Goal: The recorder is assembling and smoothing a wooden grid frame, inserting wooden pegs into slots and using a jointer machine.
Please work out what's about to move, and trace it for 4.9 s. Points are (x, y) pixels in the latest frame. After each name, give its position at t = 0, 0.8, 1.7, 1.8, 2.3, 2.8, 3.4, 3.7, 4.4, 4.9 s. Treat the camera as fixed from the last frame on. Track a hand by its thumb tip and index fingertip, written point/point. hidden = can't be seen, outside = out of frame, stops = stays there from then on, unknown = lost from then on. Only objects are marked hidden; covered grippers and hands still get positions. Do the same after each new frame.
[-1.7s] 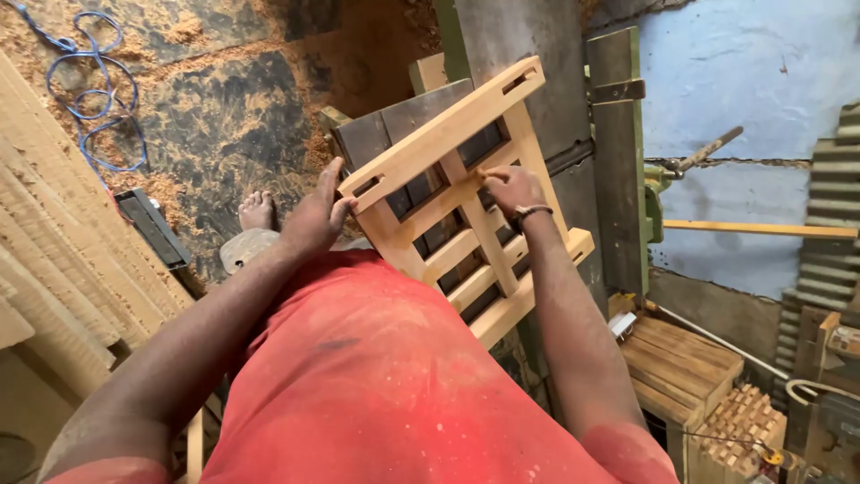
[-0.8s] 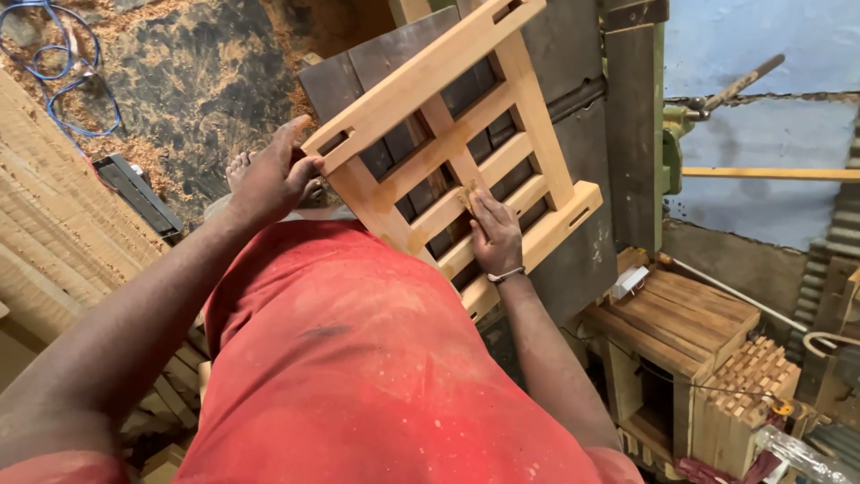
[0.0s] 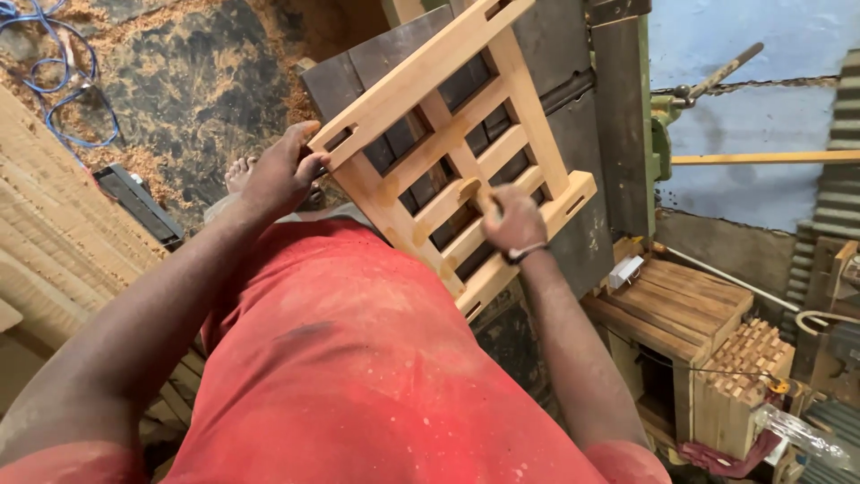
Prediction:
reddish-brown putty scraper: (488, 204) (466, 224) (519, 249) (516, 249) (524, 235) (514, 244) (512, 242) (504, 230) (480, 208) (488, 187)
left hand: (325, 156)/(316, 125) (329, 152)/(313, 117) (449, 190)/(457, 187) (449, 191)/(460, 189) (460, 186)/(457, 183) (460, 182)/(455, 181) (457, 181)/(443, 179) (406, 217)/(400, 222) (345, 236)/(345, 242) (331, 230)/(333, 239)
right hand: (489, 205)/(491, 194) (463, 229)/(461, 217) (525, 226)/(506, 203) (530, 228)/(511, 206) (545, 216)/(528, 193) (534, 224)/(516, 204) (532, 222)/(515, 201) (522, 210)/(505, 186) (483, 220)/(475, 197) (490, 191)/(487, 176)

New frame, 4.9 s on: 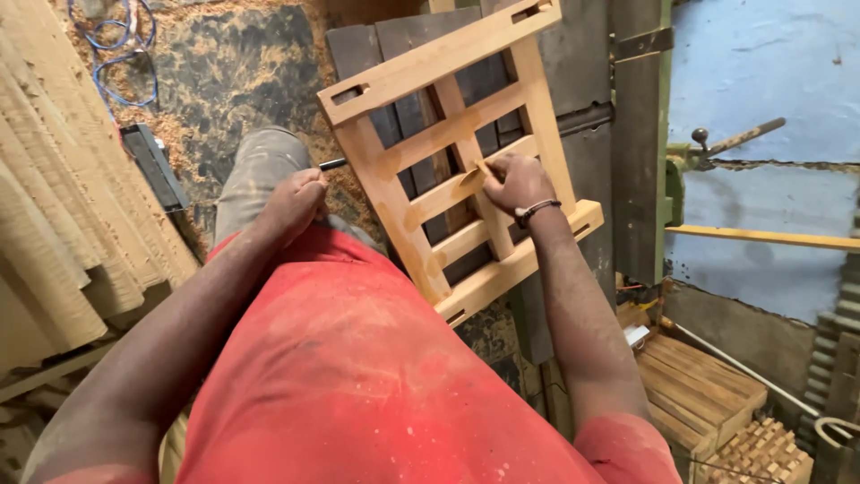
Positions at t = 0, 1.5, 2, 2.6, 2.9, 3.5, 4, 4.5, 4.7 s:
reddish-brown putty scraper: (488, 173) (487, 178) (459, 213) (468, 217) (491, 228) (513, 190) (492, 185) (510, 172) (498, 178)
left hand: (320, 187)/(320, 197) (331, 169)/(330, 175) (366, 194)/(352, 198) (429, 199)/(433, 188) (448, 194)/(455, 176) (445, 214)/(435, 203) (322, 245)/(314, 234) (311, 243)/(310, 226) (311, 243)/(310, 232)
right hand: (488, 176)/(488, 163) (485, 183)/(492, 172) (454, 215)/(464, 205) (464, 220)/(468, 213) (484, 233)/(487, 218) (506, 196)/(512, 170) (487, 208)/(489, 179) (506, 176)/(516, 171) (492, 178)/(501, 173)

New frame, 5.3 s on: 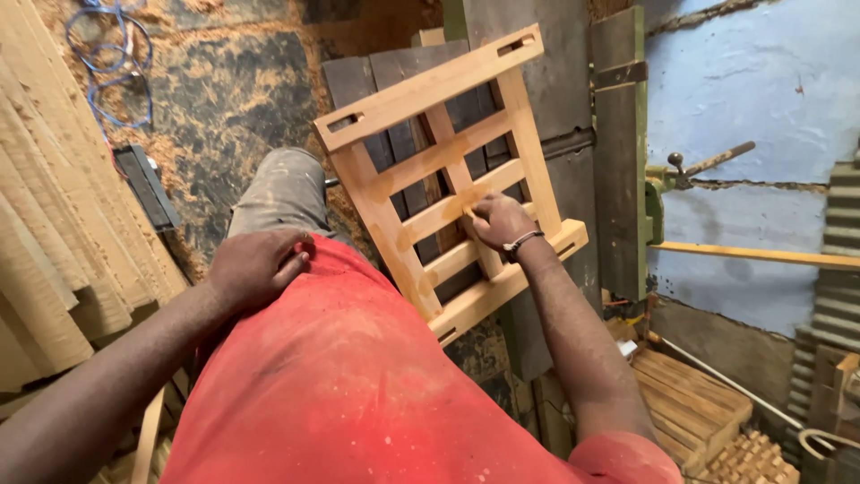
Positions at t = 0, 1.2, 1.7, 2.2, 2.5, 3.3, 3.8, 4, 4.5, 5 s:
reddish-brown putty scraper: (473, 215) (465, 223) (475, 226) (506, 277) (511, 281) (498, 245) (504, 265) (509, 276) (510, 271) (496, 203)
left hand: (304, 258)/(307, 245) (315, 234)/(318, 228) (339, 225)/(342, 223) (472, 227)/(480, 224) (481, 225)/(479, 212) (332, 212)/(332, 210) (442, 213)/(444, 203) (465, 217)/(483, 203) (481, 250)/(490, 231) (336, 232)/(339, 214)
right hand: (477, 218)/(475, 209) (467, 225)/(465, 224) (477, 229)/(471, 226) (507, 278)/(506, 261) (508, 283)/(509, 265) (511, 226)/(503, 208) (519, 245)/(510, 228) (525, 259)/(516, 239) (530, 256)/(520, 236) (494, 213)/(498, 187)

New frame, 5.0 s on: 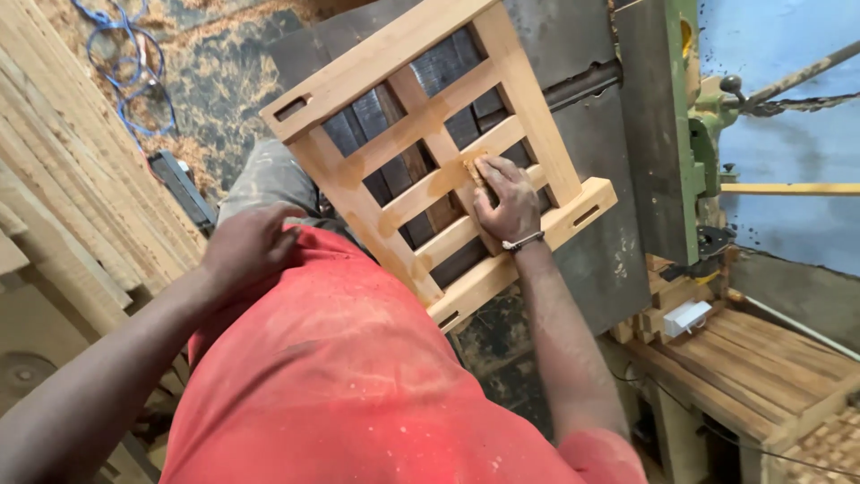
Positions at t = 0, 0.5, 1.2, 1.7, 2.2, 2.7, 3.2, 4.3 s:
reddish-brown putty scraper: (480, 179) (462, 181) (455, 190) (459, 194) (445, 195) (439, 199) (451, 180) (491, 260)
left hand: (297, 233)/(302, 213) (269, 243)/(270, 228) (269, 227)/(274, 215) (269, 228)/(273, 218) (270, 225)/(275, 218) (268, 224)/(271, 219) (251, 229)/(252, 223) (248, 215)/(256, 201)
right hand: (479, 191)/(479, 161) (463, 191)/(459, 172) (450, 190)/(461, 181) (464, 190)/(463, 183) (450, 209)/(438, 177) (438, 207)/(435, 181) (442, 184)/(454, 175) (490, 231)/(486, 217)

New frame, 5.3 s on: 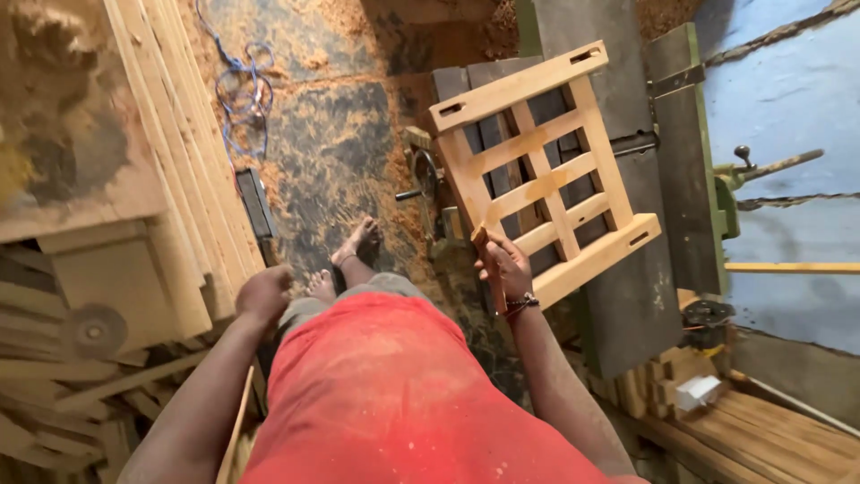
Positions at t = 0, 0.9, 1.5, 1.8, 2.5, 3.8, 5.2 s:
reddish-brown putty scraper: (490, 272) (550, 333) (613, 346) (625, 349) (620, 335) (581, 298) (568, 308)
left hand: (283, 292)/(289, 281) (333, 286)/(332, 283) (574, 246)/(573, 241) (572, 255)/(576, 249) (595, 268)/(587, 268) (538, 309)/(552, 301) (511, 308)/(524, 298)
right hand: (492, 245)/(484, 233) (557, 308)/(547, 298) (627, 331)/(615, 314) (641, 335)/(629, 319) (633, 320)/(622, 304) (561, 307)/(583, 289) (569, 309)/(563, 304)

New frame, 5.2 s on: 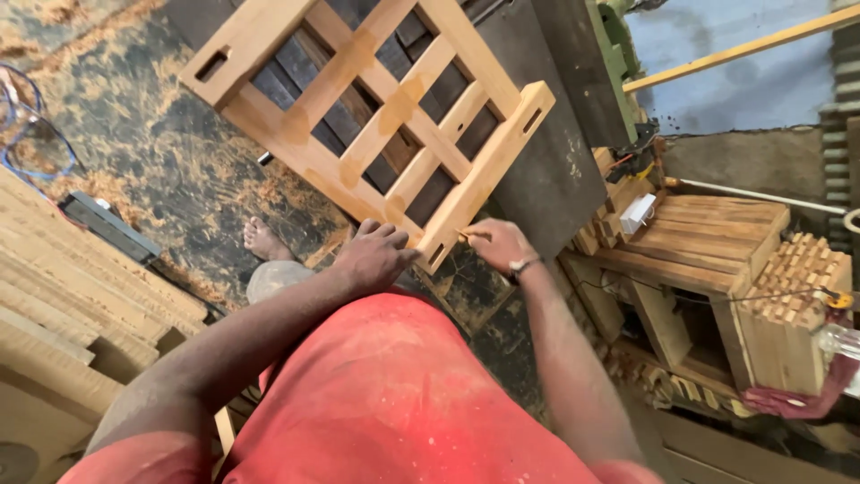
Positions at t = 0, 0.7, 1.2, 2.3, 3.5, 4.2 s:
reddish-brown putty scraper: (472, 237) (500, 267) (520, 257) (432, 163) (438, 171) (428, 168)
left hand: (404, 276)/(416, 255) (452, 193)/(476, 164) (457, 252)/(475, 223) (213, 311)/(212, 309) (214, 268)/(214, 263) (206, 263)/(206, 258)
right hand: (473, 239)/(467, 233) (500, 273)/(496, 256) (521, 238)/(514, 221) (439, 182)/(428, 153) (434, 181)/(434, 167) (427, 168)/(431, 162)

